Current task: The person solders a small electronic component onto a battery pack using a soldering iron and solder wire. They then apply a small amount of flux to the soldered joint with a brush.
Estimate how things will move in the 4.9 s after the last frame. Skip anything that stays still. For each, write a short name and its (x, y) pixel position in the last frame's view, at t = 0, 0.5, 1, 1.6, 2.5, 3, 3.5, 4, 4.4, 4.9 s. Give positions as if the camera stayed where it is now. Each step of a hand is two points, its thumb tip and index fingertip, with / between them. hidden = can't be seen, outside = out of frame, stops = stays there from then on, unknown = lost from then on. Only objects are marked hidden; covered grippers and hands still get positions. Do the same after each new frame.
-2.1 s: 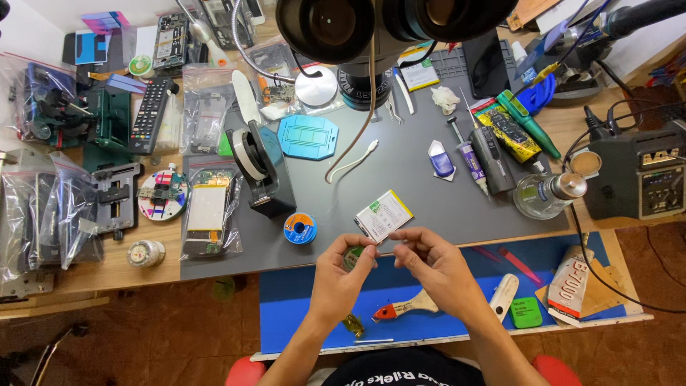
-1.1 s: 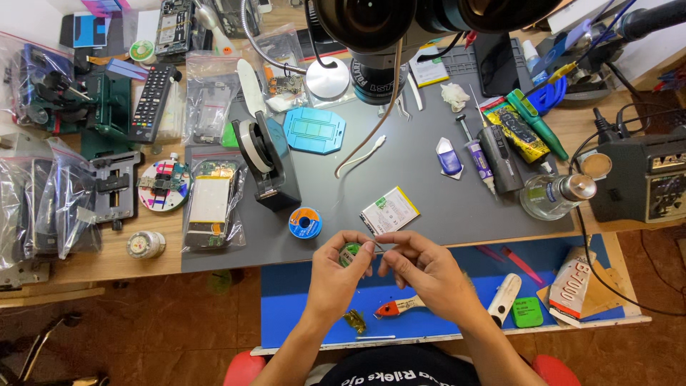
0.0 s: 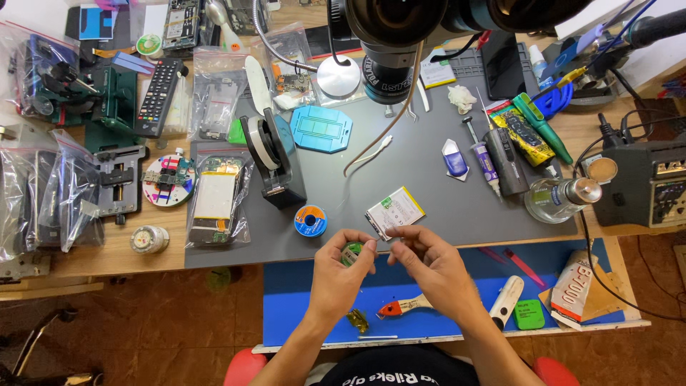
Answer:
black and gold craft knife: hidden (416, 250) (417, 248) (416, 256) (415, 256) (415, 258) (415, 258) (416, 258) (428, 242) (475, 237)
left hand: (375, 243)/(374, 246) (382, 250)/(380, 254) (377, 246)/(376, 250) (365, 240)/(366, 242) (366, 241)/(365, 243) (365, 242)/(365, 243) (367, 243)/(367, 243) (367, 244)/(366, 244) (364, 238)/(365, 242) (354, 252)/(363, 245)
right hand: (396, 247)/(387, 233) (391, 248)/(391, 252) (394, 241)/(384, 220) (387, 252)/(389, 228) (385, 253)/(386, 226) (386, 253)/(388, 227) (387, 251)/(389, 226) (387, 253)/(390, 226) (400, 239)/(413, 237) (476, 224)/(469, 210)

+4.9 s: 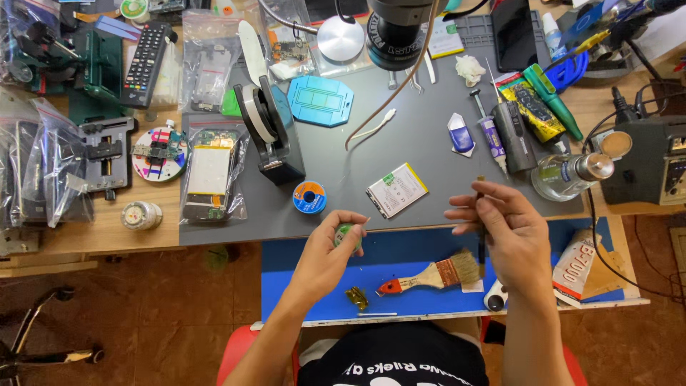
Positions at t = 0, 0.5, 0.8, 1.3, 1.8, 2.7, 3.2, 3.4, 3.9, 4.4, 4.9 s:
black and gold craft knife: (481, 214) (472, 226) (430, 243) (424, 239) (420, 236) stops
left hand: (356, 229)/(365, 223) (353, 229)/(349, 215) (352, 231)/(347, 215) (352, 229)/(342, 220) stops
right hand: (484, 201)/(476, 186) (438, 220)/(425, 219) (389, 241)/(389, 235) (388, 238)/(389, 232) (385, 235)/(384, 230) stops

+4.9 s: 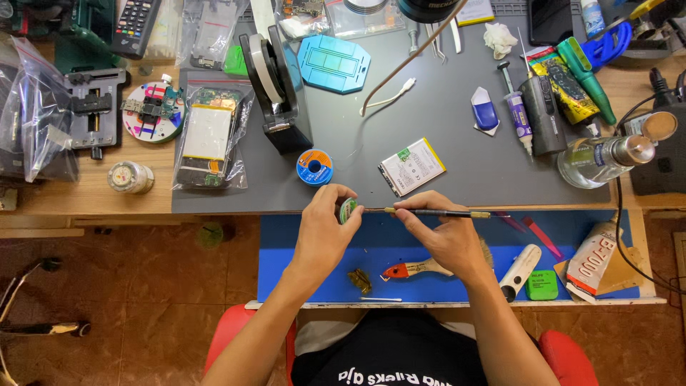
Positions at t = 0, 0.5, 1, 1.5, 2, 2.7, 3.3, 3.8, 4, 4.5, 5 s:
small green wire spool: (347, 210) (349, 211) (349, 212) (348, 212) (346, 212) (344, 208) (331, 207) (339, 208) (347, 215) (376, 247) (374, 246)
black and gold craft knife: (435, 212) (437, 214) (437, 213) (436, 214) (437, 214) (438, 211) (440, 207) (459, 212) (443, 234) (441, 250) (440, 251)
left hand: (359, 208)/(353, 198) (358, 211)/(357, 202) (356, 210)/(357, 198) (356, 211)/(357, 198) (354, 210)/(356, 197) (354, 211)/(356, 194) (342, 209)/(348, 192) (352, 203)/(358, 191) (365, 211)/(368, 199) (387, 226)/(389, 220) (382, 222)/(386, 219)
right hand: (395, 211)/(396, 205) (395, 212)/(395, 207) (397, 211)/(395, 207) (397, 212)/(395, 208) (397, 212)/(396, 208) (400, 212)/(397, 208) (400, 209)/(396, 205) (410, 208)/(404, 201) (400, 218)/(400, 207) (392, 223)/(392, 223) (402, 218)/(396, 214)

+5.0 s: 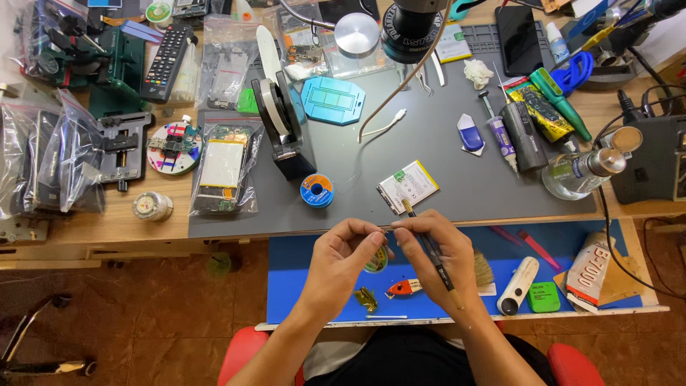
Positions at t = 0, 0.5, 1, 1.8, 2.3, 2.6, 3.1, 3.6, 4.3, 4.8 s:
small green wire spool: (375, 258) (365, 256) (359, 253) (366, 261) stops
black and gold craft knife: (432, 254) (453, 226) (441, 171) stops
left hand: (381, 235)/(385, 233) (371, 230)/(373, 230) (365, 227)/(368, 228) (376, 232)/(379, 235) (372, 233)/(376, 236) (377, 238)/(379, 242) stops
right hand: (398, 230)/(393, 226) (445, 213)/(447, 188) (472, 156)/(468, 134) (384, 239)/(379, 234) (387, 241)/(389, 234) (387, 248)/(384, 236) (391, 243)/(392, 239) stops

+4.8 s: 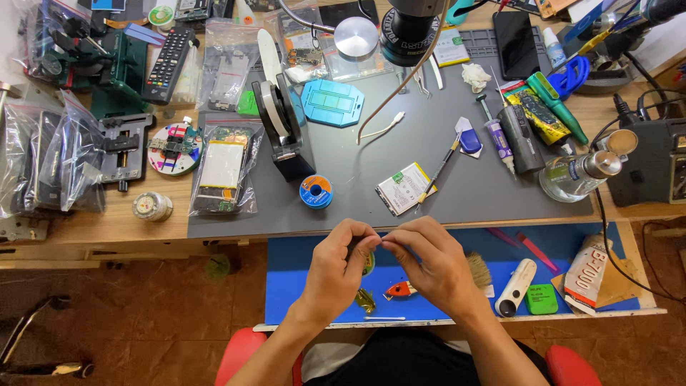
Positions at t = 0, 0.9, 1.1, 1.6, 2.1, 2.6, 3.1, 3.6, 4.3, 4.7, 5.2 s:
small green wire spool: (367, 262) (359, 254) (356, 249) (345, 231) (347, 226) (361, 205) (353, 211) (366, 220) (353, 220) stops
black and gold craft knife: (438, 172) (438, 172) (440, 169) (451, 161) (460, 153) stops
white phone battery with yellow edge: (405, 189) (405, 189) (405, 189) (405, 189) (404, 186) (404, 185) (400, 186) (398, 188) (398, 189) (395, 189) (411, 205)
left hand: (373, 238)/(375, 242) (357, 222)/(368, 227) (351, 218)/(365, 225) (352, 222)/(361, 219) (356, 216)/(358, 213) (369, 193)/(369, 193) (365, 201)/(361, 192) (378, 226)/(376, 204) (359, 220)/(363, 207) stops
right hand: (386, 245)/(388, 237) (433, 187)/(444, 175) (420, 178)/(430, 178) (457, 171)/(457, 163) (408, 190)/(409, 174) (390, 206)/(412, 170) (396, 212)/(399, 170) (397, 216)/(402, 169) (407, 215)/(395, 171) (408, 221)/(388, 177) (405, 220)/(418, 182)

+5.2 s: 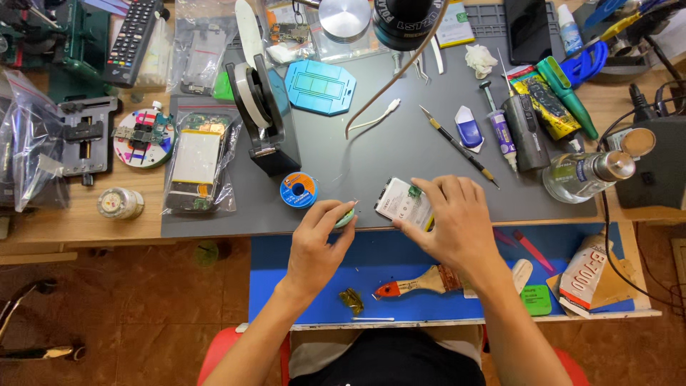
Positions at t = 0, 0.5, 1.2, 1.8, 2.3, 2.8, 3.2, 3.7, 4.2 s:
small green wire spool: (344, 218) (364, 209) (360, 191) (362, 192) (356, 196) (352, 196) (346, 197) (347, 199) (342, 195)
white phone battery with yellow edge: (406, 205) (398, 211) (378, 209) (374, 210) stops
left hand: (351, 217)/(354, 204) (368, 215)/(372, 194) (364, 190)/(367, 181) (366, 193)/(368, 185) (369, 193)/(372, 186) (367, 197)/(368, 176) (367, 192)/(370, 185) (365, 191)/(365, 189) (360, 186)/(361, 186)
right hand: (400, 221)/(415, 180) (391, 247)/(415, 206) (381, 239)/(394, 205) (372, 239)/(386, 210) (398, 214)/(405, 196) (384, 183)/(382, 182) (380, 188)/(378, 188) (378, 191)/(378, 190) (397, 180)/(396, 189)

